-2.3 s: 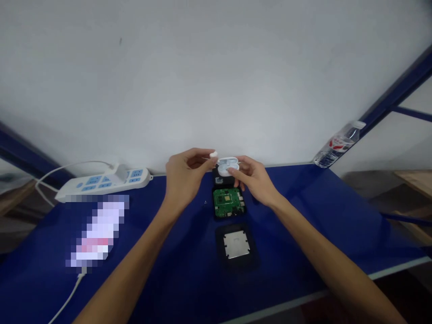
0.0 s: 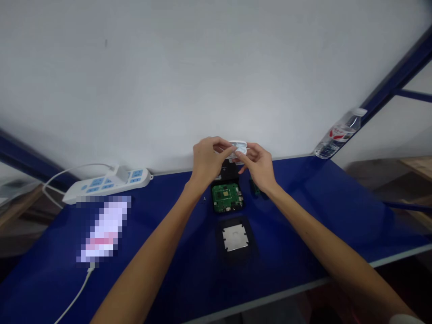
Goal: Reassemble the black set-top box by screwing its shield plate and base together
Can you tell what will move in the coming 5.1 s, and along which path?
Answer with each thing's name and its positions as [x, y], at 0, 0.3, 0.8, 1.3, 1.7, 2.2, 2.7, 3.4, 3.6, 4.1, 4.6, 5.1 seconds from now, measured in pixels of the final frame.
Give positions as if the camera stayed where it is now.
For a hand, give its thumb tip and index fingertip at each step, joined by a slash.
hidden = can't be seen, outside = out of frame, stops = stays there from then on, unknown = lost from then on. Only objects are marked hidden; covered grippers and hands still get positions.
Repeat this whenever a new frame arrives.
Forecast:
white earbud charging case: [238, 149] [234, 150] [230, 152] [223, 155] [218, 156] [194, 166] [166, 179] [157, 191] [150, 193] [142, 195] [146, 193] [149, 191]
left hand: [234, 148]/[233, 149] [229, 138]/[226, 141] [231, 160]/[229, 145] [223, 163]/[220, 148] [220, 160]/[217, 150] [195, 167]/[192, 162] [172, 179]/[167, 174] [189, 193]/[192, 209] [191, 194]/[195, 208] [189, 193]/[192, 207] [162, 188]/[164, 191] [152, 192]/[150, 186]
right hand: [236, 153]/[239, 147] [235, 153]/[237, 147] [233, 160]/[230, 146] [226, 163]/[223, 148] [222, 160]/[219, 149] [193, 173]/[188, 164] [170, 186]/[164, 179] [160, 196]/[153, 188] [154, 199]/[147, 191] [148, 201]/[143, 193] [166, 189]/[154, 181] [247, 177]/[243, 172]

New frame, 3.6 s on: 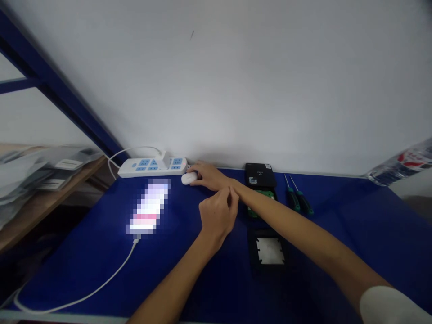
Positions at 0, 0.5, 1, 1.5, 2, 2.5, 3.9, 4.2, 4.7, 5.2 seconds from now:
left hand: [232, 189]/[232, 203] [229, 188]/[228, 201] [204, 176]/[203, 179] [191, 178]/[188, 172] [193, 177]/[186, 169] [211, 174]/[201, 167] [192, 180]/[180, 163] [191, 179]/[180, 163] [202, 175]/[188, 158] [233, 178]/[233, 170]
right hand: [190, 184]/[186, 176] [186, 185]/[184, 177] [204, 178]/[195, 168] [294, 185]/[288, 178] [313, 185]/[309, 183] [310, 187]/[308, 184] stops

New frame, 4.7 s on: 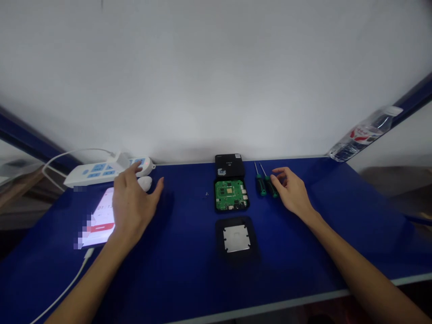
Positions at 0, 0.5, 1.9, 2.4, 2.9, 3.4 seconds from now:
green and black screwdriver: [269, 183] [269, 183] [277, 167] [280, 166] [286, 166] [286, 164]
left hand: [161, 178]/[142, 161] [196, 176]/[196, 167] [205, 190]/[202, 189] [207, 200]/[203, 195] [206, 199]/[205, 196] [208, 198]/[207, 196]
right hand: [272, 176]/[273, 173] [271, 176]/[272, 174] [280, 167]/[281, 176] [290, 162]/[288, 174] [294, 161]/[289, 170] [294, 160]/[290, 170]

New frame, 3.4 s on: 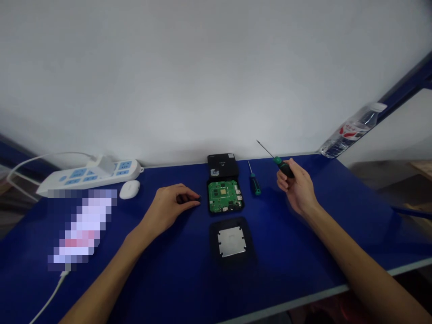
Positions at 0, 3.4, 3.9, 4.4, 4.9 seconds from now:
green and black screwdriver: [280, 163] [333, 190] [273, 182] [262, 195] [258, 204]
right hand: [287, 159]/[284, 168] [290, 182]/[292, 209] [255, 174]/[257, 189] [248, 188]/[249, 203] [244, 200]/[249, 210]

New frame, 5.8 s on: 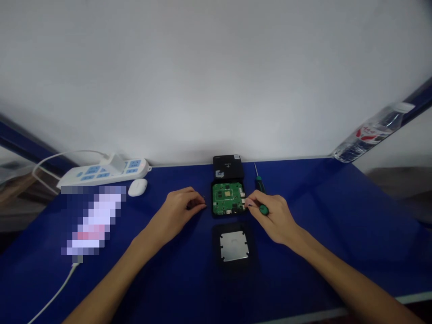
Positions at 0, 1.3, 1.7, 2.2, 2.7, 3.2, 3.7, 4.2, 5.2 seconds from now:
green and black screwdriver: [263, 209] [262, 188] [278, 172] [272, 178] [272, 180] stops
left hand: [206, 205]/[206, 208] [206, 206]/[205, 202] [207, 201]/[204, 201] [205, 193]/[199, 202] [112, 247]/[76, 238] [121, 242]/[95, 240] [112, 233]/[83, 230] unknown
right hand: [249, 203]/[255, 214] [264, 185]/[264, 183] [280, 169]/[266, 165] [272, 177]/[263, 176] [268, 181]/[262, 179] stops

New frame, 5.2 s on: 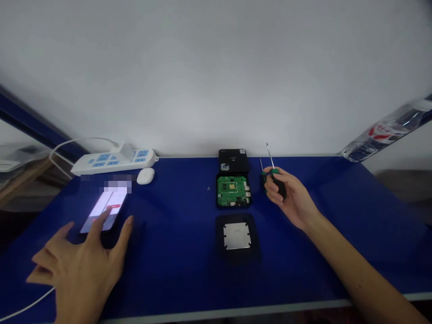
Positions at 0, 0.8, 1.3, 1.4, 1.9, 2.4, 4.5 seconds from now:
left hand: [128, 217]/[109, 212] [120, 216]/[102, 214] [113, 216]/[92, 210] [113, 218]/[84, 211] unknown

